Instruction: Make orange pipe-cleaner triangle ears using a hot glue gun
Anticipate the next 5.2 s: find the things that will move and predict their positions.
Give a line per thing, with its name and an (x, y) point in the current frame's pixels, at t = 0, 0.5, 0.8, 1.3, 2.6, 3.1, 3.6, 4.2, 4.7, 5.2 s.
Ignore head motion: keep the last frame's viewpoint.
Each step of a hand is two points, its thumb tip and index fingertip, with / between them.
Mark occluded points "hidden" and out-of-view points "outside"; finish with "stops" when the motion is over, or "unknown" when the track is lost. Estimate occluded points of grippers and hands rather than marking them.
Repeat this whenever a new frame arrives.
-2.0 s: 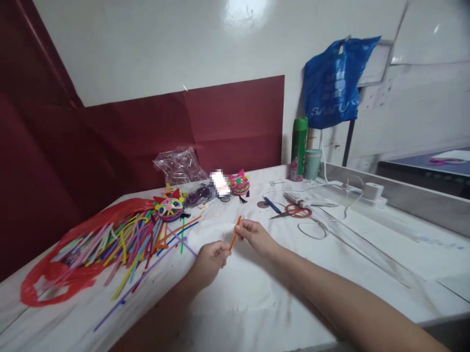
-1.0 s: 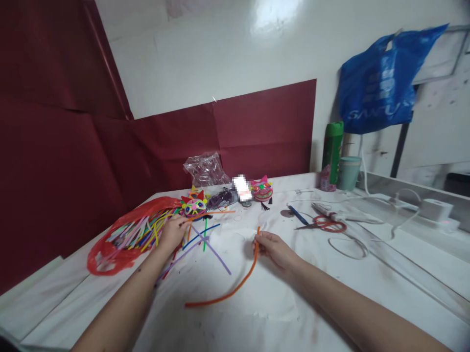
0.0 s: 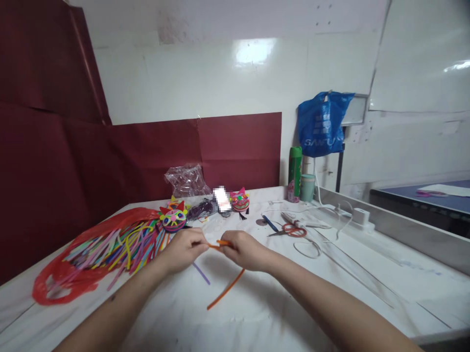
orange pipe cleaner: (235, 281) (217, 293) (217, 303) (214, 292) (226, 264) (223, 275) (214, 281) (209, 284) (208, 282) (209, 289)
orange pipe cleaner: (214, 245) (220, 263) (221, 279) (216, 265) (210, 290) (206, 280) (208, 289) (207, 293) stops
left hand: (209, 245)/(206, 256) (202, 234)/(203, 233) (201, 248)/(198, 251) (214, 250)/(214, 252) (224, 256)/(222, 267) (224, 249)/(219, 258) (224, 253)/(222, 261) (223, 255)/(222, 262) (223, 256)/(222, 264) (220, 252)/(221, 262)
right hand: (223, 250)/(230, 254) (211, 246)/(220, 254) (210, 262)/(218, 268) (212, 248)/(217, 254) (235, 225)/(238, 231) (229, 233)/(234, 242) (224, 238)/(218, 261) (221, 243)/(220, 250) (224, 240)/(224, 244) (220, 247)/(217, 244)

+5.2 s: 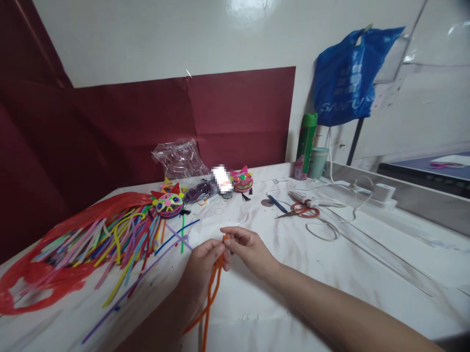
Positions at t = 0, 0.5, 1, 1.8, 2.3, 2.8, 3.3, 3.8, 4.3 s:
orange pipe cleaner: (214, 294) (212, 297) (209, 294) (212, 283) (225, 251) (166, 285) (203, 306) (199, 321) (196, 314)
orange pipe cleaner: (209, 293) (208, 294) (210, 299) (208, 299) (200, 306) (200, 314) (202, 313) (200, 326) (196, 319)
left hand: (225, 245)/(226, 257) (223, 246)/(225, 252) (229, 253)/(230, 261) (226, 252)/(226, 260) (209, 245)/(215, 243) (217, 249)/(225, 248) (220, 247)/(225, 249) (222, 250)/(226, 259) (222, 248)/(226, 258)
right hand: (224, 240)/(221, 235) (227, 240)/(219, 232) (232, 228)/(235, 235) (232, 243)/(230, 250) (240, 237)/(231, 232) (221, 252)/(226, 256) (227, 241)/(229, 248) (226, 245)/(227, 257) (223, 243)/(225, 246)

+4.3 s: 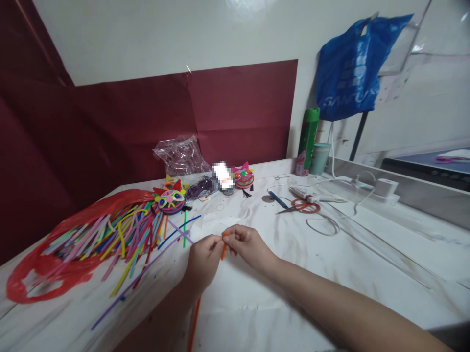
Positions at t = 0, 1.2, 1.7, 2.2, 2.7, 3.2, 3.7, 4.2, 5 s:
orange pipe cleaner: (198, 303) (210, 290) (213, 283) (203, 307) (208, 300) (205, 305) (216, 281) (210, 295) (207, 296)
orange pipe cleaner: (198, 308) (210, 295) (214, 289) (204, 310) (208, 305) (207, 307) (216, 287) (210, 299) (207, 300)
left hand: (222, 242)/(226, 252) (229, 240)/(230, 253) (226, 239)/(232, 244) (229, 247)/(230, 261) (229, 245)/(231, 246) (229, 243)/(233, 246) (228, 241)/(230, 251) (227, 243)/(229, 246) (222, 244)/(226, 250)
right hand: (223, 237)/(225, 240) (226, 235)/(228, 243) (237, 215)/(236, 223) (232, 222)/(234, 231) (234, 219)/(237, 228) (232, 222)/(236, 232) (226, 233)/(231, 240) (227, 229)/(232, 239) (227, 234)/(227, 238)

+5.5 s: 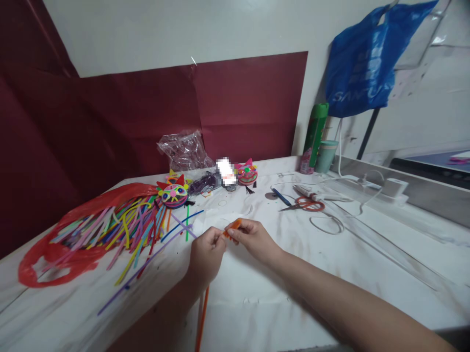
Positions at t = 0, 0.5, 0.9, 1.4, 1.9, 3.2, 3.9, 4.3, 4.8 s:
orange pipe cleaner: (206, 289) (212, 288) (212, 283) (212, 285) (217, 281) (260, 267) (256, 257) (246, 269) (241, 208)
orange pipe cleaner: (206, 293) (212, 292) (212, 287) (212, 288) (221, 283) (261, 267) (256, 246) (250, 261) (249, 211)
left hand: (221, 238)/(225, 244) (224, 238)/(227, 245) (223, 239)/(226, 245) (226, 238)/(230, 242) (225, 237)/(226, 241) (229, 234)/(226, 236) (223, 228)/(220, 231) (223, 229)/(219, 233) (229, 234)/(222, 240)
right hand: (227, 231)/(227, 233) (229, 228)/(232, 233) (229, 228)/(230, 231) (229, 228)/(231, 236) (228, 231)/(228, 235) (230, 229)/(229, 232) (226, 237)/(223, 226) (226, 242)/(220, 238) (230, 228)/(233, 235)

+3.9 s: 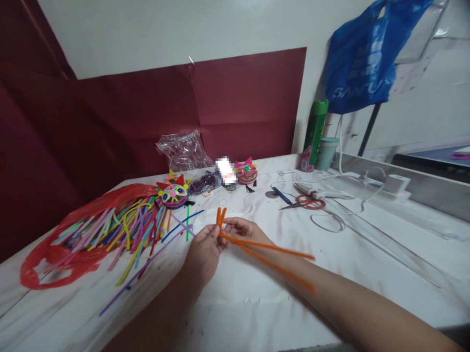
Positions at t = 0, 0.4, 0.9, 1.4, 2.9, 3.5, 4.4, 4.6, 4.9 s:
orange pipe cleaner: (256, 256) (246, 268) (240, 207) (244, 209) (248, 209) (239, 226) (250, 254) (253, 253) (255, 257)
orange pipe cleaner: (256, 245) (250, 261) (248, 210) (246, 209) (250, 209) (241, 225) (252, 255) (255, 255) (257, 258)
bent orange pipe-cleaner piece: (169, 220) (169, 220) (169, 220) (169, 220) (174, 209) (175, 220) stops
left hand: (222, 227)/(219, 231) (222, 229)/(219, 233) (228, 234)/(222, 239) (229, 238)/(229, 245) (182, 219)/(179, 221) (223, 237)/(222, 243) (219, 236)/(219, 237) (220, 238)/(219, 237) (223, 237)/(222, 240)
right hand: (226, 237)/(222, 226) (225, 242)/(219, 238) (229, 228)/(232, 234) (227, 230)/(228, 233) (230, 227)/(235, 230) (225, 235)/(225, 237) (231, 238)/(235, 237) (227, 236)/(232, 237) (225, 235)/(231, 237)

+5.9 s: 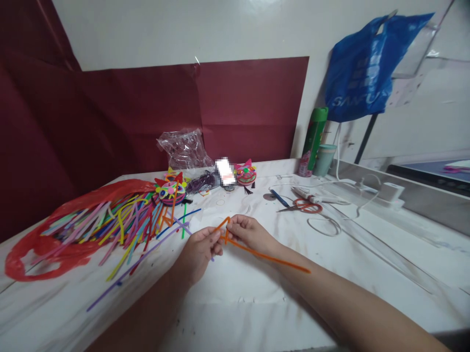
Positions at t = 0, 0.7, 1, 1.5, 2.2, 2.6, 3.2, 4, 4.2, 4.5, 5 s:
orange pipe cleaner: (251, 251) (246, 257) (244, 259) (242, 259) (238, 262) (239, 265) (239, 265) (230, 252) (231, 259) (228, 261) (223, 255)
orange pipe cleaner: (253, 253) (248, 258) (246, 261) (245, 260) (240, 263) (241, 267) (242, 266) (232, 253) (233, 260) (230, 262) (225, 255)
left hand: (222, 233)/(221, 237) (226, 239)/(222, 238) (223, 238)/(219, 238) (225, 236)/(221, 236) (226, 241)/(220, 229) (229, 245)/(222, 232) (229, 245)/(223, 234) (217, 234)/(210, 225) (219, 237)/(214, 226) (220, 241)/(216, 230) (217, 245)/(217, 228)
right hand: (226, 225)/(230, 230) (228, 222)/(230, 228) (223, 230)/(230, 236) (224, 228)/(230, 234) (227, 221)/(229, 228) (226, 223)/(229, 232) (229, 226)/(230, 230) (225, 225)/(225, 233) (219, 239)/(224, 240) (219, 242)/(219, 243) (214, 239)/(213, 245)

